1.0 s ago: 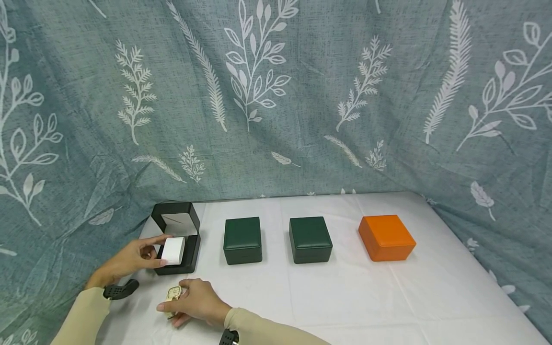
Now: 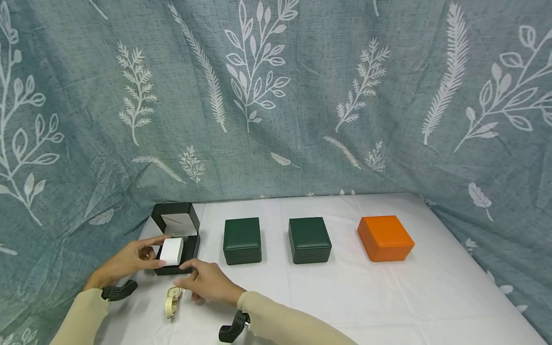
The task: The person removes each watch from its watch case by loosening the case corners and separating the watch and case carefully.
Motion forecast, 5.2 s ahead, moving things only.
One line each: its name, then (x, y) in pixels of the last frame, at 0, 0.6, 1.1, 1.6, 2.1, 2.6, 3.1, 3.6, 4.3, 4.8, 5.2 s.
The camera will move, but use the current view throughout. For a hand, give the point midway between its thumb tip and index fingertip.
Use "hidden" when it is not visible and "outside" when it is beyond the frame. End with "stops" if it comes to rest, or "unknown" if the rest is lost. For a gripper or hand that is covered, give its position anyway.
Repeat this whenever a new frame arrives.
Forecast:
right hand: (188, 271) (195, 260) (199, 250) (198, 245) stops

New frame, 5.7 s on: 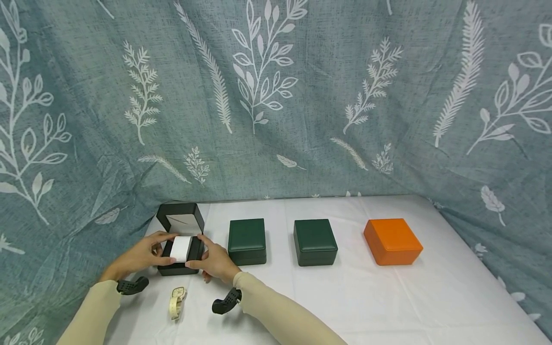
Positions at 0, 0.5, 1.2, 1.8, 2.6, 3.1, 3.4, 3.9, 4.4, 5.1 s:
left hand: (187, 243) (187, 242) (185, 240) (195, 238) (216, 242) (225, 243) (232, 242) (239, 241) stops
right hand: (202, 246) (202, 246) (199, 247) (202, 249) (226, 241) (239, 241) (243, 241) (256, 239) (263, 239) (269, 239)

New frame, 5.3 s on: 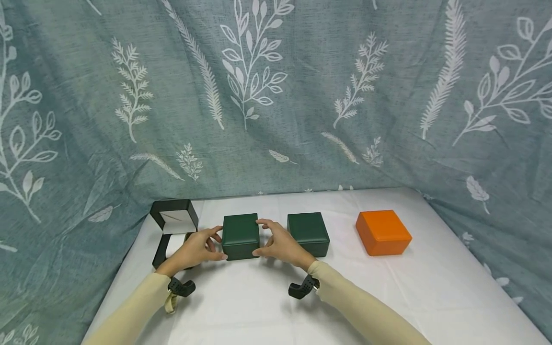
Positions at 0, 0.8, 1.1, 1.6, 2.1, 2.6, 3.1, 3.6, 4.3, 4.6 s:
right hand: (261, 234) (260, 230) (260, 229) (259, 234) (260, 234) (260, 231) (260, 225) (261, 221) (261, 217) (261, 214)

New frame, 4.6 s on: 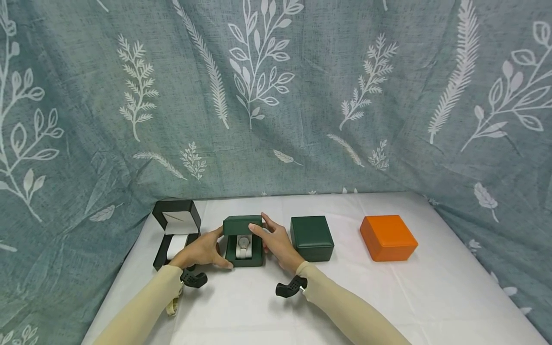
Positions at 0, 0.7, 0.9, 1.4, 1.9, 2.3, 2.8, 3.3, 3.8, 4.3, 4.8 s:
right hand: (264, 216) (265, 209) (264, 208) (265, 209) (265, 212) (266, 208) (267, 212) (266, 221) (264, 231) (263, 237) (263, 240)

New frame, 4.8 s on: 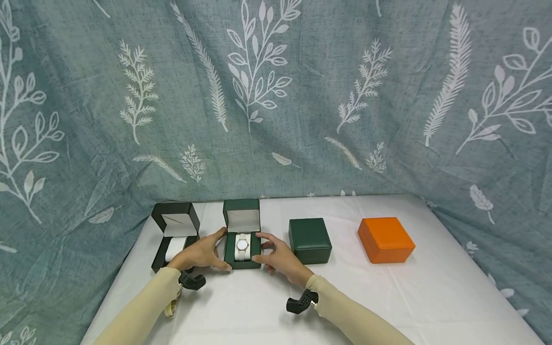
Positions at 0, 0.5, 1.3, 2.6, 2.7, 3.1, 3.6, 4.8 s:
left hand: (237, 244) (237, 244) (237, 243) (248, 242) stops

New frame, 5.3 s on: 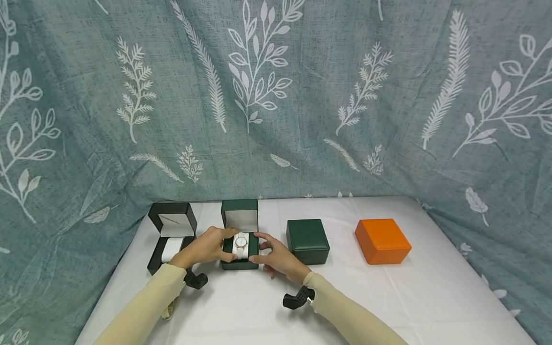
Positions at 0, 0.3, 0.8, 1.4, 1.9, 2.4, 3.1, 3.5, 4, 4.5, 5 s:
right hand: (259, 243) (259, 243) (259, 243) (258, 238) (251, 239) (249, 240) stops

